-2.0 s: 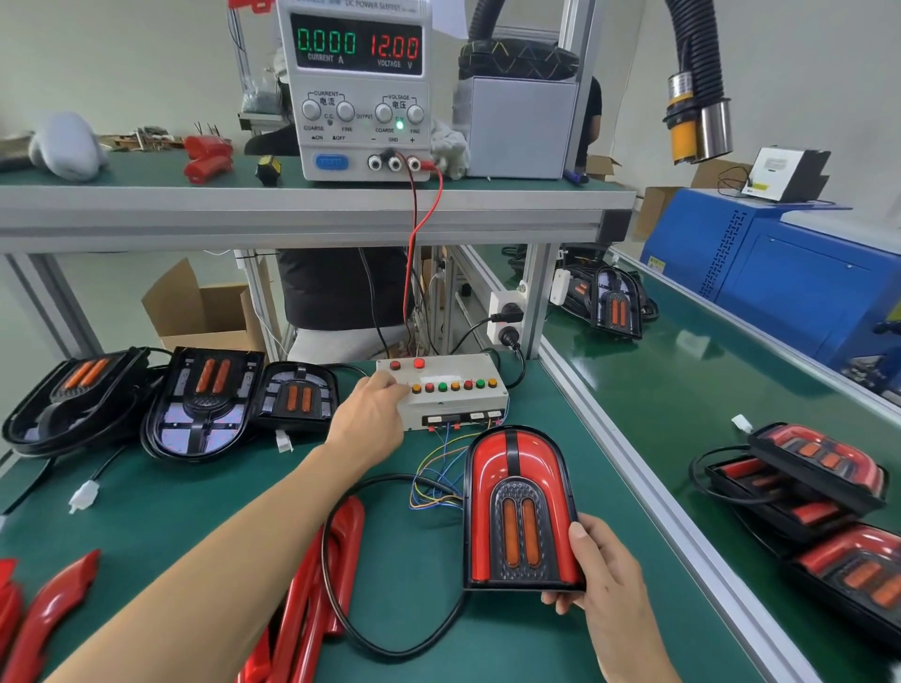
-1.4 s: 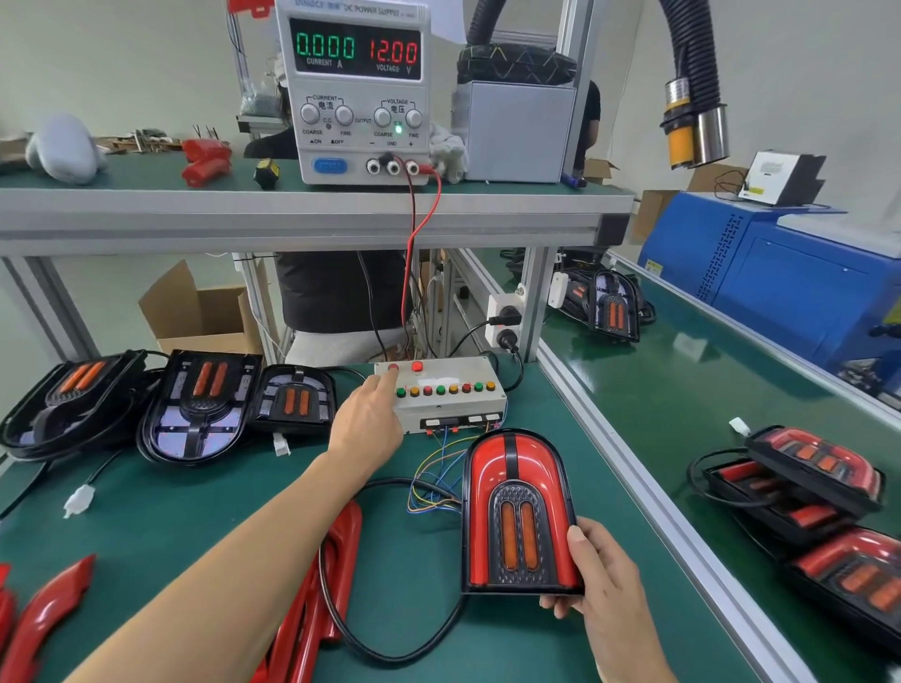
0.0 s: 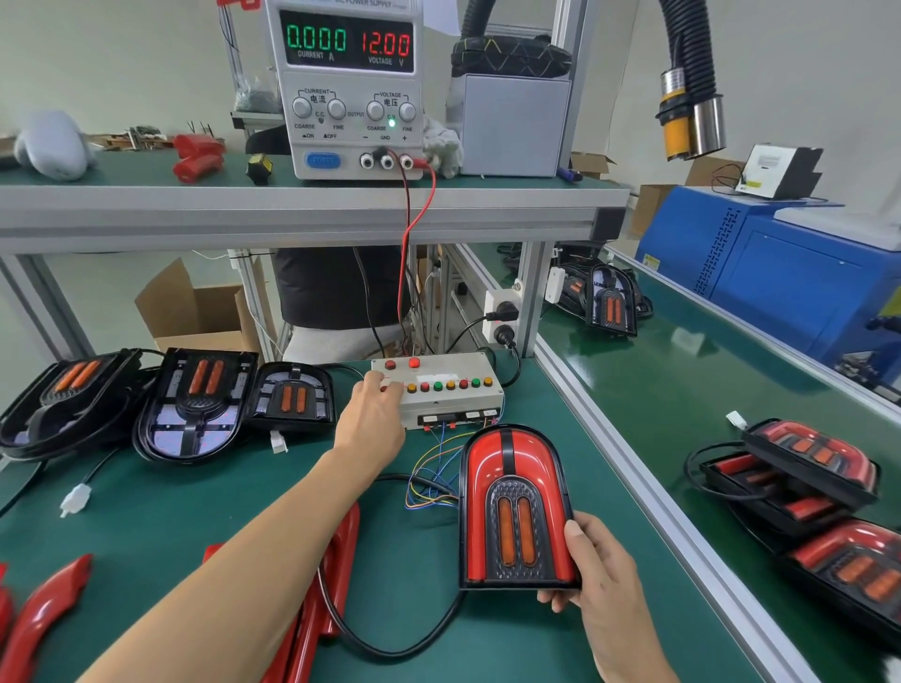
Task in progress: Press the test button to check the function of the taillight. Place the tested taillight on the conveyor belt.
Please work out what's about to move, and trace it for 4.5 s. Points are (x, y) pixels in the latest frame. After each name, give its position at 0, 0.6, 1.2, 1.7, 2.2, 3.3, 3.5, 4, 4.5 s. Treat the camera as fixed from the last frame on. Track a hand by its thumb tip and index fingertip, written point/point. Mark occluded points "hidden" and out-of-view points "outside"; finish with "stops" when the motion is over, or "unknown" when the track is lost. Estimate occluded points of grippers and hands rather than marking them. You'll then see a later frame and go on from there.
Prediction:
red and black taillight with cable: (514, 508) (516, 509) (515, 508) (517, 509) (516, 508) (565, 497) (558, 511) (567, 512) (582, 519)
colored test wires with white plug: (431, 480) (431, 480) (431, 480) (431, 480) (431, 480) (453, 497) (449, 488) (457, 514) (460, 502)
left hand: (385, 416)/(395, 383) (376, 417)/(394, 380) (379, 415)/(394, 379) (369, 415)/(389, 369) (366, 415)/(391, 377) (504, 571)/(473, 545) (470, 538)/(453, 537) (465, 583)/(455, 581) (476, 566)/(467, 571)
right hand: (564, 529)/(539, 524) (565, 528)/(540, 526) (563, 529)/(538, 529) (564, 527)/(538, 527) (564, 528)/(539, 527) (610, 521)/(578, 527) (605, 529)/(575, 538) (619, 521)/(595, 538) (643, 515)/(620, 534)

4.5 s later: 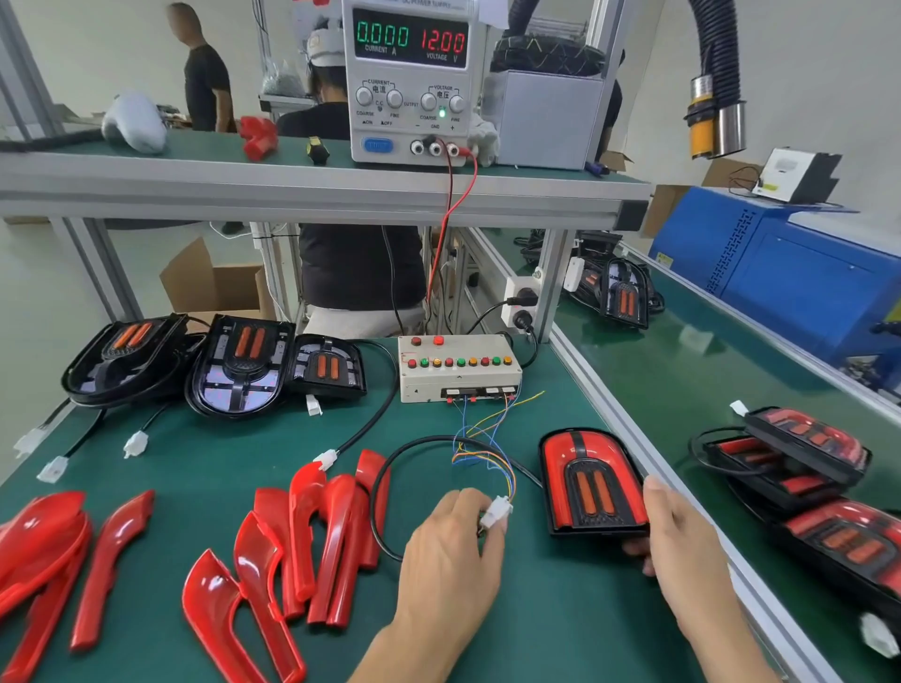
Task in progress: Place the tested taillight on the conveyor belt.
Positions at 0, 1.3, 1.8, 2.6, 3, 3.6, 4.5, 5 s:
left hand: (501, 511)/(492, 516) (472, 542)/(465, 547) (468, 531)/(461, 539) (468, 518)/(464, 534) (473, 511)/(467, 538) (476, 513)/(470, 547) (495, 537)/(473, 528) (502, 549)/(493, 554)
right hand: (650, 478)/(628, 497) (482, 497)/(482, 529) (486, 488)/(475, 523) (478, 495)/(462, 507) (481, 497)/(465, 514) (485, 495)/(468, 519) (543, 539)/(540, 527) (633, 492)/(611, 515)

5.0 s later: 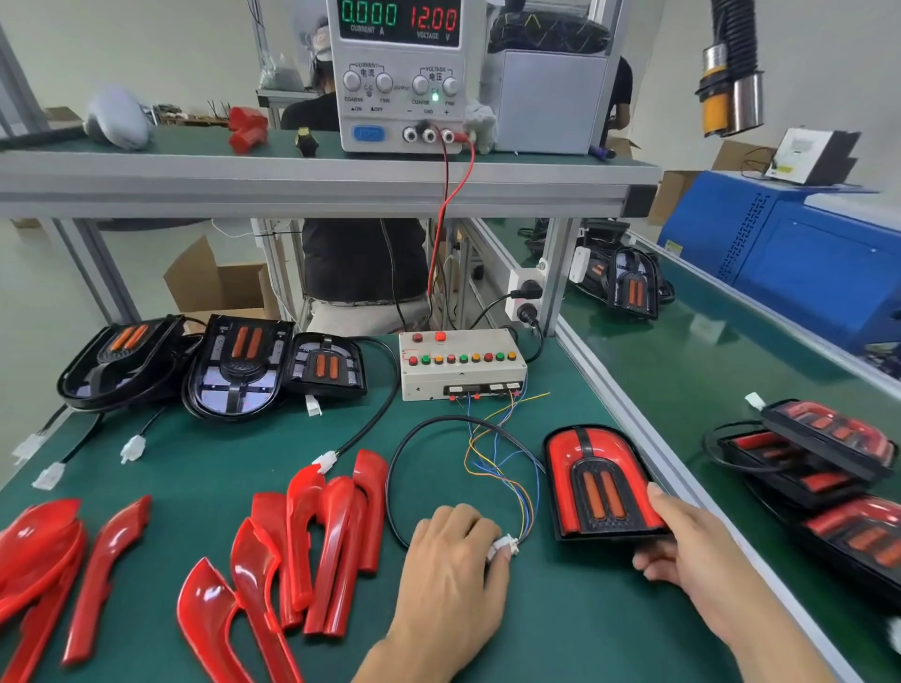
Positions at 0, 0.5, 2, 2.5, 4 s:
red and black taillight with cable: (602, 483) (621, 466) (613, 470) stops
left hand: (507, 554)/(498, 559) (460, 459)/(464, 453) (421, 390)/(424, 360) (418, 394)/(424, 360) (422, 397)/(434, 355)
right hand: (644, 492)/(621, 516) (669, 504)/(642, 486) (663, 506)/(633, 495) stops

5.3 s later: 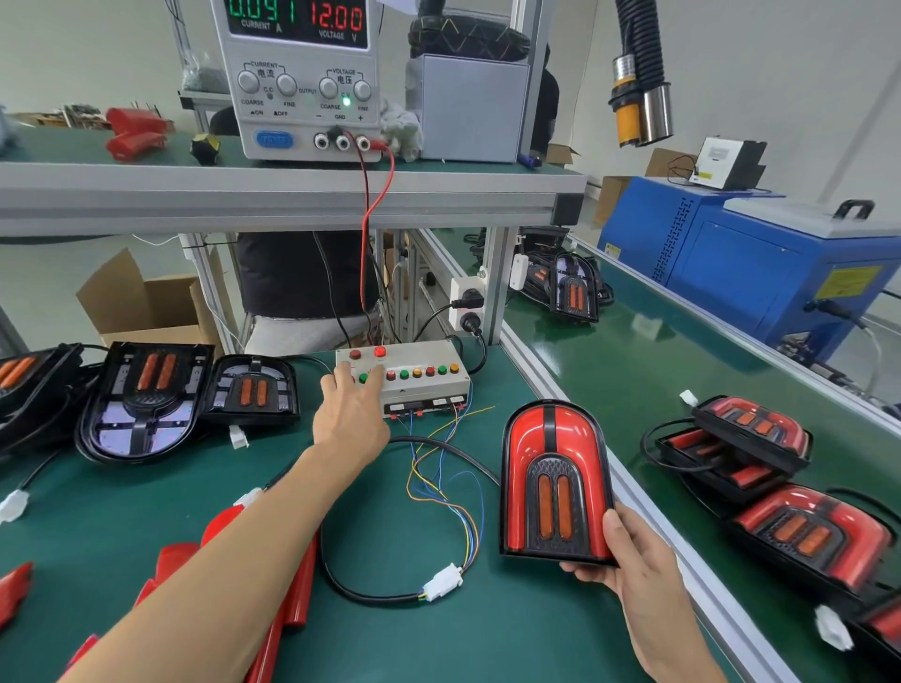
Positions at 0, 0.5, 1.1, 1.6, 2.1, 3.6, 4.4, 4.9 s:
red and black taillight with cable: (556, 483) (555, 483) (556, 483) (555, 482) (555, 481) (554, 483) (553, 488) (546, 508)
left hand: (367, 415)/(373, 369) (417, 406)/(428, 364) (422, 409)/(437, 365) (422, 408)/(437, 364) (425, 406)/(437, 366) (421, 408)/(429, 364) (406, 410)/(413, 382) (447, 590)/(435, 564)
right hand: (603, 518)/(575, 506) (603, 518)/(580, 502) (603, 515)/(578, 501) (603, 517)/(575, 504) (603, 515)/(574, 505) (604, 515)/(574, 505) (603, 517)/(569, 517) (605, 510)/(570, 528)

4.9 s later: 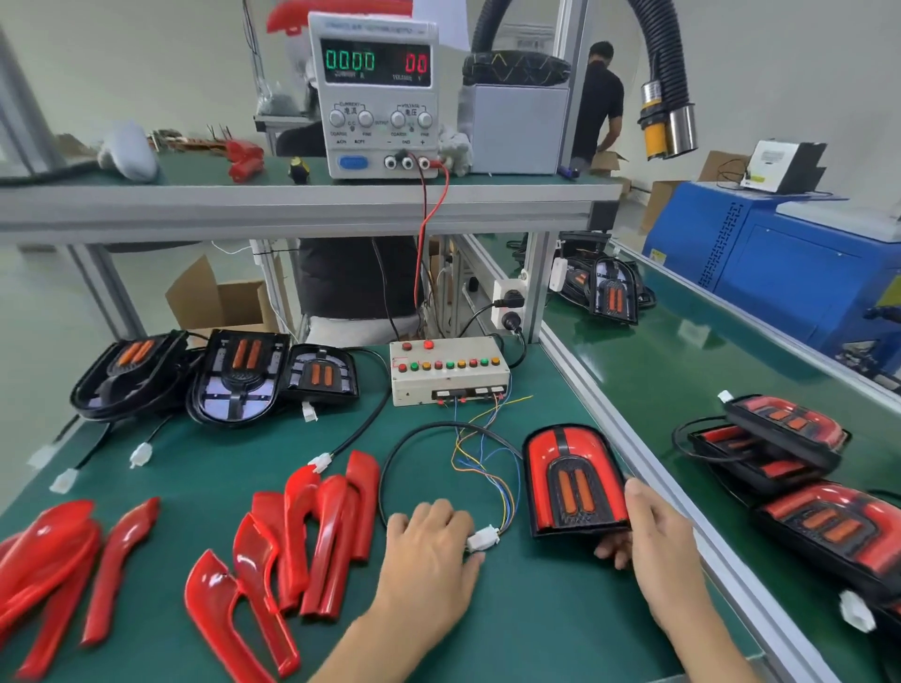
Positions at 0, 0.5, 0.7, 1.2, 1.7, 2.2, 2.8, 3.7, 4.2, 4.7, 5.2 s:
red and black taillight with cable: (576, 480) (581, 468) (581, 468) (581, 468) (581, 468) (581, 468) (581, 468) (577, 482) (646, 432) (660, 420) (693, 437)
colored test wires with white plug: (483, 468) (485, 446) (478, 435) (476, 432) (469, 429) (471, 427) (471, 423) (464, 455) stops
left hand: (486, 542)/(475, 523) (458, 498)/(454, 491) (452, 504)/(448, 495) (464, 510)/(448, 508) (448, 498)/(440, 499) (444, 496)/(434, 500) (438, 482)/(426, 489) (478, 402)/(467, 405) (540, 346)/(537, 368) (532, 353)/(536, 352) (572, 456)/(547, 466)
right hand: (630, 484)/(597, 500) (531, 520)/(536, 489) (463, 524)/(468, 497) (454, 523)/(480, 509) (446, 528)/(457, 510) (442, 521)/(451, 509) (440, 505)/(446, 496) (603, 489)/(590, 518) (671, 476)/(628, 454) (703, 461)/(631, 426) (730, 456)/(641, 423)

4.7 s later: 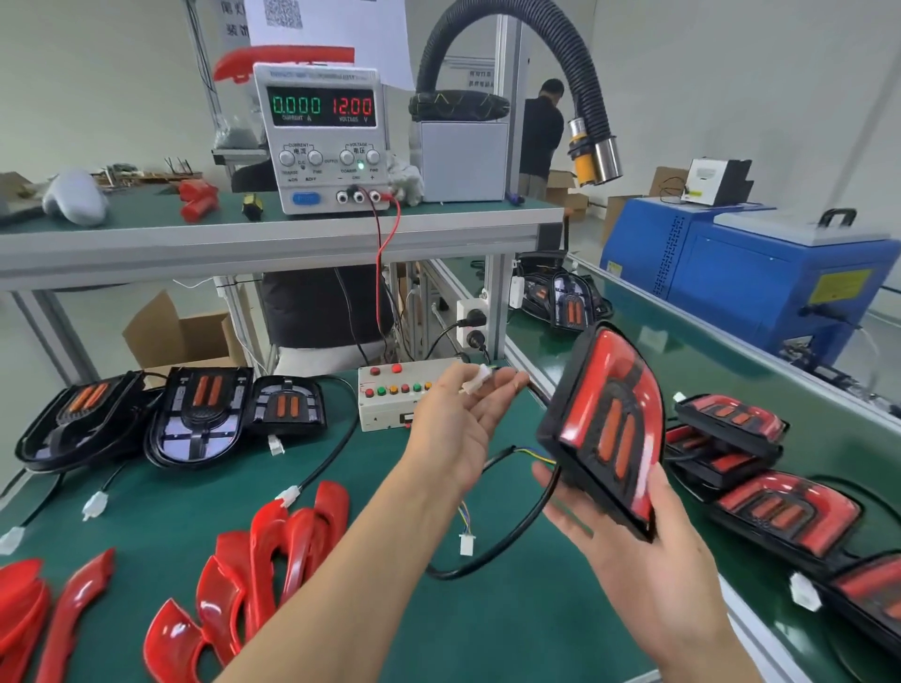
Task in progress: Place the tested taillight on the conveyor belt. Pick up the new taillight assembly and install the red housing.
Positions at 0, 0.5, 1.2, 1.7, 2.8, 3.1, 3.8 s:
red and black taillight with cable: (608, 427) (637, 440) (571, 351) hidden (558, 377) stops
left hand: (486, 371)/(490, 370) (529, 468)/(507, 480) (540, 452)/(519, 437) unknown
right hand: (647, 462)/(582, 434) (665, 456)/(591, 431) (575, 364)/(576, 378) unknown

